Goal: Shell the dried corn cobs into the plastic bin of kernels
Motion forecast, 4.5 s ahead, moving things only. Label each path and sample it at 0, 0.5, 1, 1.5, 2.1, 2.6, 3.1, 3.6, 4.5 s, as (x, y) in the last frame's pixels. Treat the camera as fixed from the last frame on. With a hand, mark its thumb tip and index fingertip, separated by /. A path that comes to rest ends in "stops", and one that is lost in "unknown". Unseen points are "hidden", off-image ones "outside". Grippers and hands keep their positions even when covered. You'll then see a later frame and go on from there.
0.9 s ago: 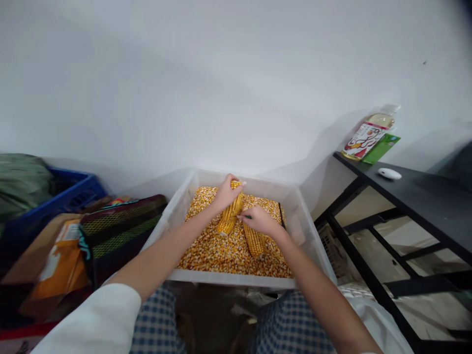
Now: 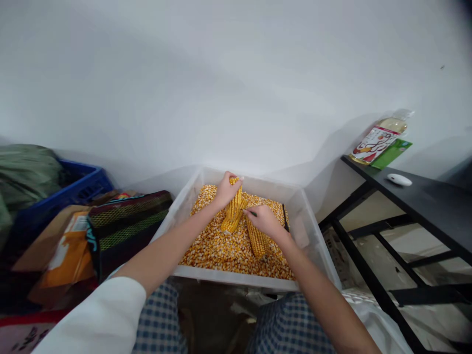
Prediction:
yellow dried corn cob: (234, 201) (235, 202) (236, 208) (244, 211) (229, 199) (224, 199) (223, 199) (227, 199) (227, 199)
small metal shelling tool: (251, 212) (250, 215) (249, 215) (251, 216) (246, 218) (243, 217) (240, 216) (248, 215) (242, 216)
left hand: (241, 179)/(236, 178) (247, 182)/(241, 180) (254, 188)/(248, 183) (261, 197)/(260, 193) (233, 176)/(226, 176) (222, 177)/(218, 180) (220, 178)/(216, 180) (227, 177)/(224, 178) (228, 178)/(225, 178)
right hand: (245, 212)/(247, 219) (246, 216)/(247, 222) (246, 217)/(245, 223) (250, 222)/(248, 227) (244, 219)/(243, 223) (241, 217)/(241, 221) (236, 217)/(239, 226) (241, 216)/(242, 223) (240, 217)/(242, 222)

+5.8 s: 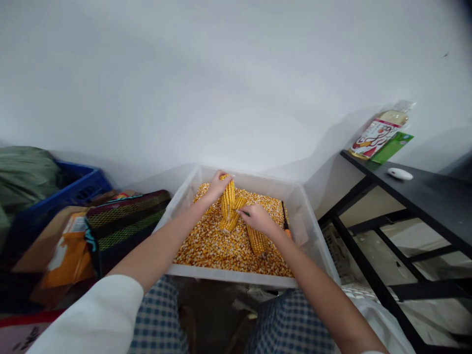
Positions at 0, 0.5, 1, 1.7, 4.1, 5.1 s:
yellow dried corn cob: (227, 198) (227, 197) (228, 197) (235, 209) (224, 199) (224, 200)
small metal shelling tool: (244, 212) (242, 212) (238, 211) (243, 221) (235, 219) (240, 213)
left hand: (232, 177)/(228, 177) (231, 176)/(227, 177) (232, 176)/(229, 177) (255, 192)/(251, 186) (222, 178)/(220, 179) (223, 178)/(221, 179)
right hand: (239, 213)/(240, 218) (239, 213)/(241, 219) (240, 215)/(242, 218) (239, 225)/(240, 230) (232, 221)/(234, 230) (236, 212)/(236, 219)

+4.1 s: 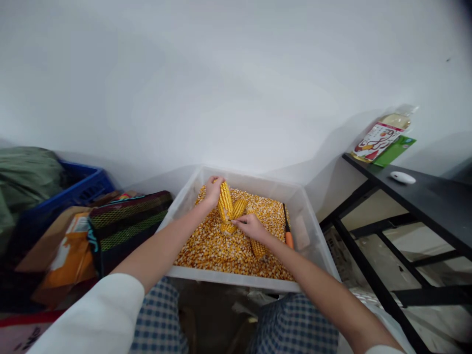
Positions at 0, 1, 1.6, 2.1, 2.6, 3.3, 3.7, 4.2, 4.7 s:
yellow dried corn cob: (226, 201) (226, 202) (226, 202) (227, 202) (229, 202) (230, 203) (232, 204) (235, 206) (237, 209)
small metal shelling tool: (236, 221) (242, 215) (243, 215) (239, 213) (237, 211) (238, 212) (238, 213) (246, 215) hidden
right hand: (233, 223)/(235, 232) (237, 214)/(237, 221) (238, 213)/(238, 219) (237, 214)/(237, 217) (238, 214)/(239, 217) (242, 217)/(242, 218) (242, 218)/(242, 220) (242, 216)/(246, 223) unknown

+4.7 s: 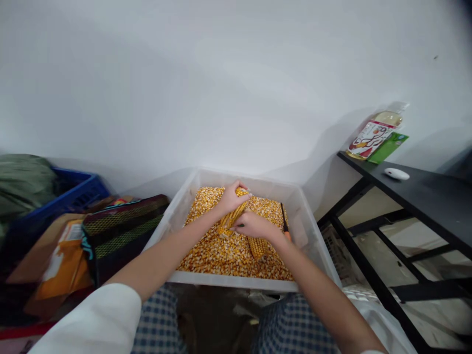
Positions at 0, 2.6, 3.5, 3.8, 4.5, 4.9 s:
small metal shelling tool: hidden (235, 210) hidden hidden (250, 215) (248, 217)
left hand: (250, 195)/(246, 190) (234, 184)/(232, 184) (242, 187)/(238, 185) (245, 188)/(240, 186) (258, 197)/(255, 198) (257, 197)/(253, 204)

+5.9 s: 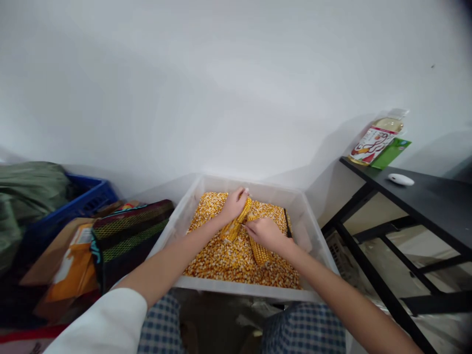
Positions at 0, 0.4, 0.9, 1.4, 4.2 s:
small metal shelling tool: (247, 226) (247, 225) (246, 224) (246, 222) (250, 216)
left hand: (248, 191)/(249, 198) (252, 195)/(252, 202) (250, 197)/(255, 203) (233, 184)/(235, 191) (244, 190)/(250, 197)
right hand: (247, 228)/(250, 232) (247, 226)/(248, 228) (250, 227)/(251, 229) (243, 221)/(245, 227) (232, 220)/(241, 214)

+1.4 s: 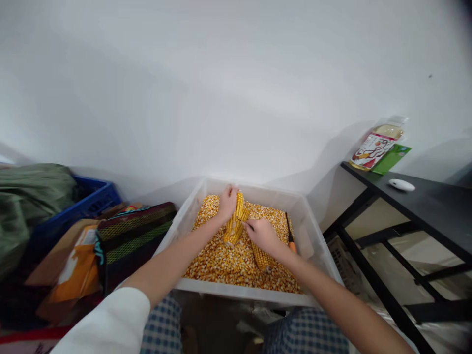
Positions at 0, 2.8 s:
yellow dried corn cob: (235, 214) (243, 220)
left hand: (236, 187)/(238, 194) (247, 193)/(253, 200)
right hand: (245, 224)/(247, 230) (235, 223)/(243, 217)

